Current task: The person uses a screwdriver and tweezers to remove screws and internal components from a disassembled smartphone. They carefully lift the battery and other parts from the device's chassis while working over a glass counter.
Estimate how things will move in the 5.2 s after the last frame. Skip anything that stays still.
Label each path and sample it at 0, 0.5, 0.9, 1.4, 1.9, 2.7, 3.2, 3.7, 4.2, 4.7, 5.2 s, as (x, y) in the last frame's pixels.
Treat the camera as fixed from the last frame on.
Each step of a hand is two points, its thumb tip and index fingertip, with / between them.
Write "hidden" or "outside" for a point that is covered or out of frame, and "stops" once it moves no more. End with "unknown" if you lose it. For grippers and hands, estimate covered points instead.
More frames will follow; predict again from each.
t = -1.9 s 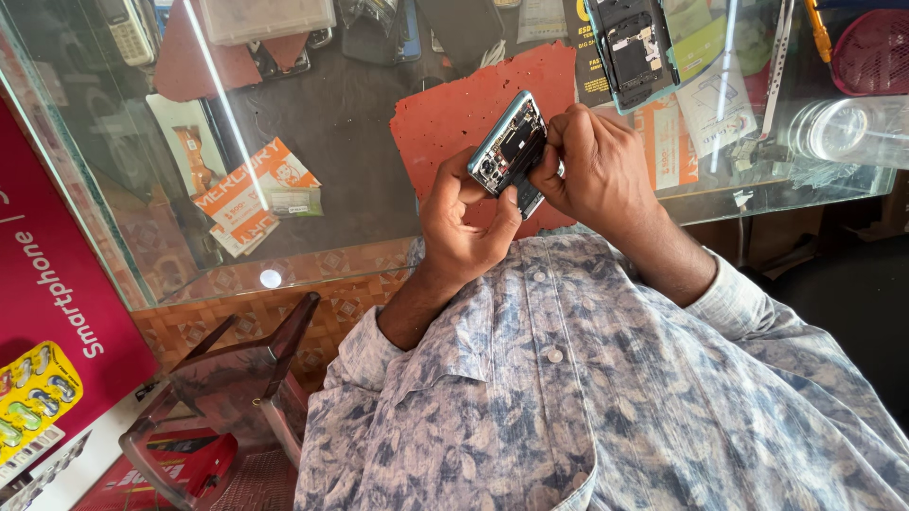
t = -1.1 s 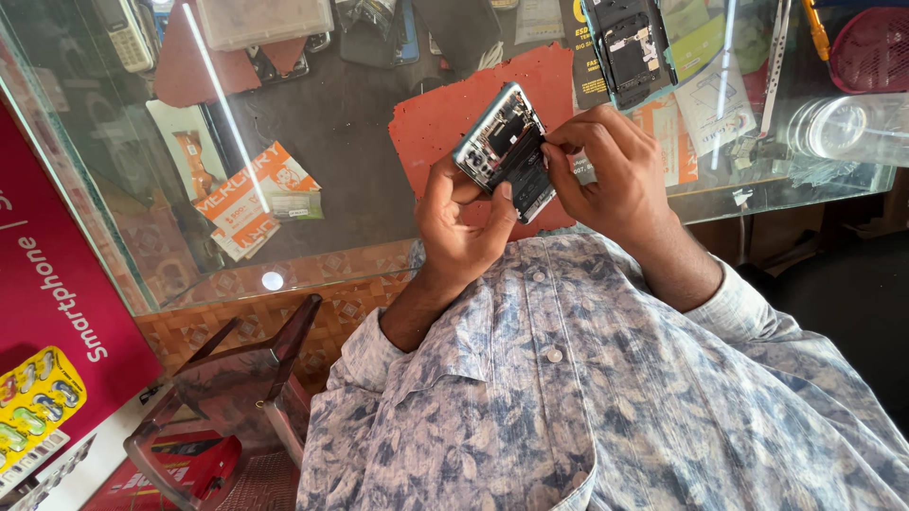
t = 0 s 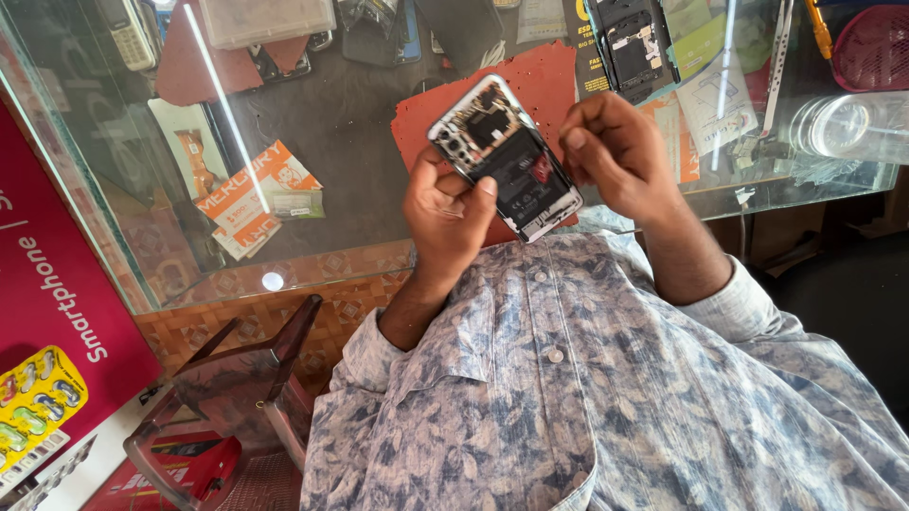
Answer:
left hand: (489, 180)/(465, 143) (496, 188)/(464, 153) (505, 188)/(482, 152) (464, 177)/(441, 133) (484, 139)/(481, 114) (481, 126)/(487, 106) stops
right hand: (574, 139)/(572, 137) (552, 153)/(565, 147) (550, 154)/(566, 146) (553, 132)/(552, 131) (530, 98)/(542, 100) (499, 122)/(512, 155) (497, 122)/(508, 157) (500, 126)/(516, 161) (500, 128)/(516, 161) (501, 129)/(523, 162) (506, 128)/(529, 160)

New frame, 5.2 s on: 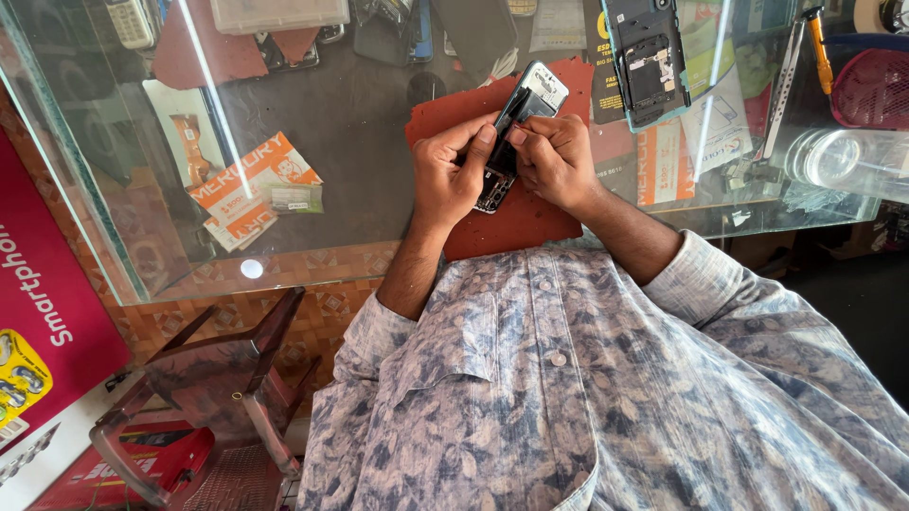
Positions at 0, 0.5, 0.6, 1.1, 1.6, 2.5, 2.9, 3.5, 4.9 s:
left hand: (492, 127)/(500, 109) (491, 126)/(501, 107) (491, 126)/(501, 106) (491, 125)/(499, 105) (492, 124)/(500, 106) (446, 155)/(458, 128) (458, 167)/(459, 133) (467, 180)/(465, 143) (478, 140)/(499, 126)
right hand: (518, 130)/(539, 164) (520, 130)/(540, 162) (522, 130)/(541, 162) (526, 130)/(543, 163) (527, 129)/(549, 161) (648, 129)/(622, 174) (620, 138)/(610, 175) (568, 177)/(574, 165) (555, 177)/(548, 198)

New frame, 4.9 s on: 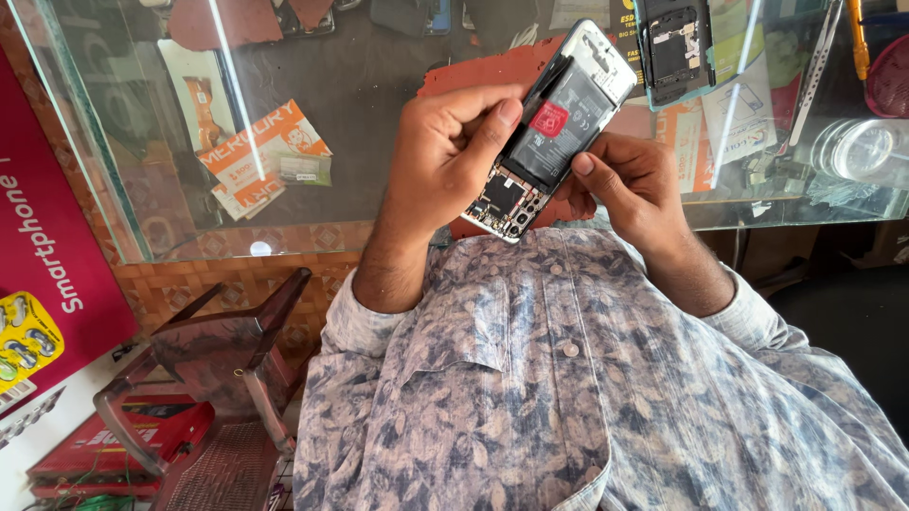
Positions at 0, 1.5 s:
left hand: (510, 109)/(532, 97) (539, 108)/(542, 79)
right hand: (584, 157)/(573, 180) (569, 160)/(567, 145)

